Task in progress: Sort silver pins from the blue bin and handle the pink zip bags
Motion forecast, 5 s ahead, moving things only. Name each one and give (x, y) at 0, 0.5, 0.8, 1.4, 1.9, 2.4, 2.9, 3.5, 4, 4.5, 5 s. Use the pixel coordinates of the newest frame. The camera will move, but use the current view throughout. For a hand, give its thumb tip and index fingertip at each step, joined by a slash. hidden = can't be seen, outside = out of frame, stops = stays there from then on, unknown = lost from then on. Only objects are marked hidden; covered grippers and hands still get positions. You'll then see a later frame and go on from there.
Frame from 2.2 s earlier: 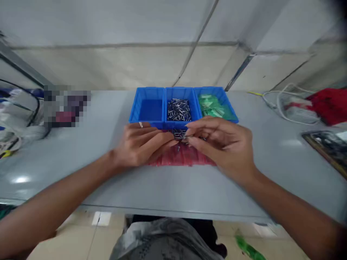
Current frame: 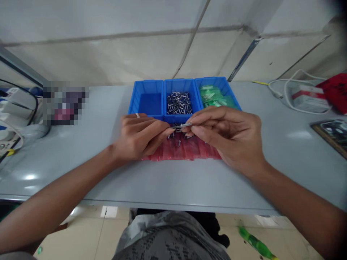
left hand: (173, 130)/(167, 133) (171, 131)/(165, 136) (171, 133)/(165, 138) (172, 133)/(167, 136) (174, 130)/(171, 126) (177, 134)/(173, 128) (176, 135)/(173, 133) (179, 143)/(173, 136) (174, 136)/(159, 144) (174, 136)/(157, 145) (177, 136)/(175, 132)
right hand: (194, 131)/(194, 123) (208, 110)/(207, 97) (186, 140)/(177, 140) (194, 131)/(178, 129) (195, 129)/(195, 123) (193, 129)/(192, 124) (192, 130)/(191, 126) (193, 133)/(192, 127) (202, 116)/(202, 95) (185, 138)/(173, 139) (192, 129)/(185, 124)

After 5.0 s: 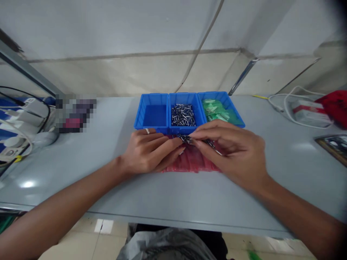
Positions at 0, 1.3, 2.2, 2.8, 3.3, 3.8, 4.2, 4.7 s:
small silver pin: (188, 138) (187, 146) hidden hidden hidden hidden hidden hidden
left hand: (181, 149)/(179, 146) (179, 150)/(172, 151) (174, 147)/(160, 157) (174, 146)/(158, 158) (173, 146)/(159, 158) (177, 147)/(176, 146) (180, 152)/(174, 149) (175, 143)/(173, 145)
right hand: (196, 144)/(189, 140) (191, 148)/(195, 144) (206, 130)/(199, 116) (193, 149)/(181, 146) (194, 147)/(182, 148) (194, 146)/(193, 146) (194, 146)/(194, 144) (195, 144)/(197, 140)

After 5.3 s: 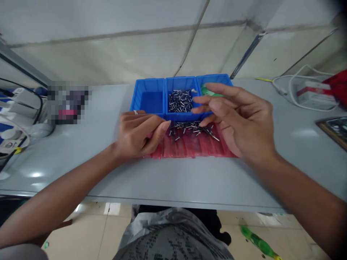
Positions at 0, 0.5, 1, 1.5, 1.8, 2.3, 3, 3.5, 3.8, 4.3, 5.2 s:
left hand: (166, 124)/(160, 134) (169, 127)/(155, 140) (169, 128)/(157, 140) (173, 129)/(175, 125) (176, 130)/(176, 126) (175, 130)/(175, 127) (176, 133)/(173, 132) (175, 131)/(172, 132) (174, 134)/(170, 135) (167, 123)/(166, 127) (171, 126)/(168, 131)
right hand: (209, 106)/(207, 90) (187, 135)/(178, 136) (189, 135)/(177, 136) (194, 131)/(180, 136) (195, 130)/(189, 130) (194, 128)/(192, 129) (195, 128)/(197, 126) (196, 128)/(199, 125) (194, 130)/(198, 126) (196, 124)/(185, 120) (190, 135)/(180, 137)

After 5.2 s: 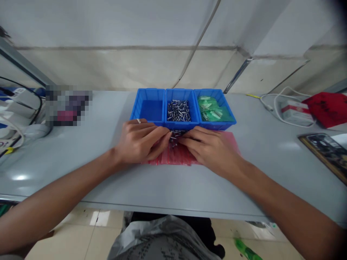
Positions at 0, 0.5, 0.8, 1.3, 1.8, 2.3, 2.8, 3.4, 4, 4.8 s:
left hand: (170, 135)/(167, 140) (174, 140)/(172, 136) (175, 143)/(175, 137) (173, 138)/(171, 135) (172, 138)/(168, 138) (170, 137)/(154, 149) (170, 139)/(154, 150) (171, 139)/(155, 150) (172, 140)/(161, 147) (174, 141)/(174, 137)
right hand: (187, 143)/(177, 145) (189, 139)/(185, 138) (186, 141)/(184, 139) (190, 137)/(190, 132) (192, 135)/(192, 132) (203, 119)/(200, 105) (187, 143)/(178, 143) (188, 142)/(179, 141) (190, 137)/(181, 141) (190, 138)/(191, 135)

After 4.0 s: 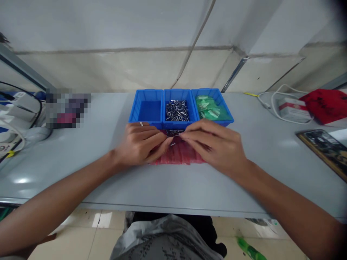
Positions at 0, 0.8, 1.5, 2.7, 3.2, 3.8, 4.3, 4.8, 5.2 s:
left hand: (170, 140)/(160, 147) (172, 141)/(173, 136) (172, 139)/(167, 137) (166, 135)/(166, 138) (169, 138)/(167, 140) (169, 138)/(167, 141) (169, 139)/(167, 141) (169, 137)/(167, 141) (174, 140)/(172, 134)
right hand: (188, 137)/(179, 140) (188, 137)/(189, 134) (188, 138)/(189, 134) (198, 121)/(194, 107) (186, 143)/(178, 141) (187, 139)/(178, 141) (190, 137)/(176, 142) (186, 139)/(176, 141) (186, 138)/(184, 138)

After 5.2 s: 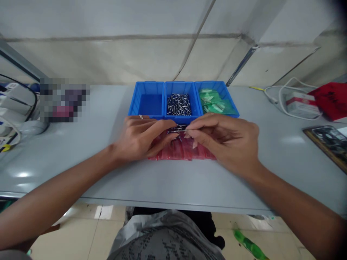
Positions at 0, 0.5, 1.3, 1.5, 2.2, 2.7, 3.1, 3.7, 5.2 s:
left hand: (176, 134)/(174, 128) (174, 134)/(171, 133) (175, 138)/(173, 133) (173, 136)/(172, 134) (177, 140)/(174, 133) (178, 142)/(174, 137) (172, 137)/(156, 146) (172, 133)/(155, 145) (174, 135)/(173, 130)
right hand: (190, 132)/(188, 131) (191, 134)/(193, 130) (192, 133)/(193, 130) (191, 134)/(191, 130) (190, 137)/(189, 134) (189, 139)/(188, 135) (191, 132)/(193, 128) (183, 141)/(174, 139) (188, 135)/(189, 131)

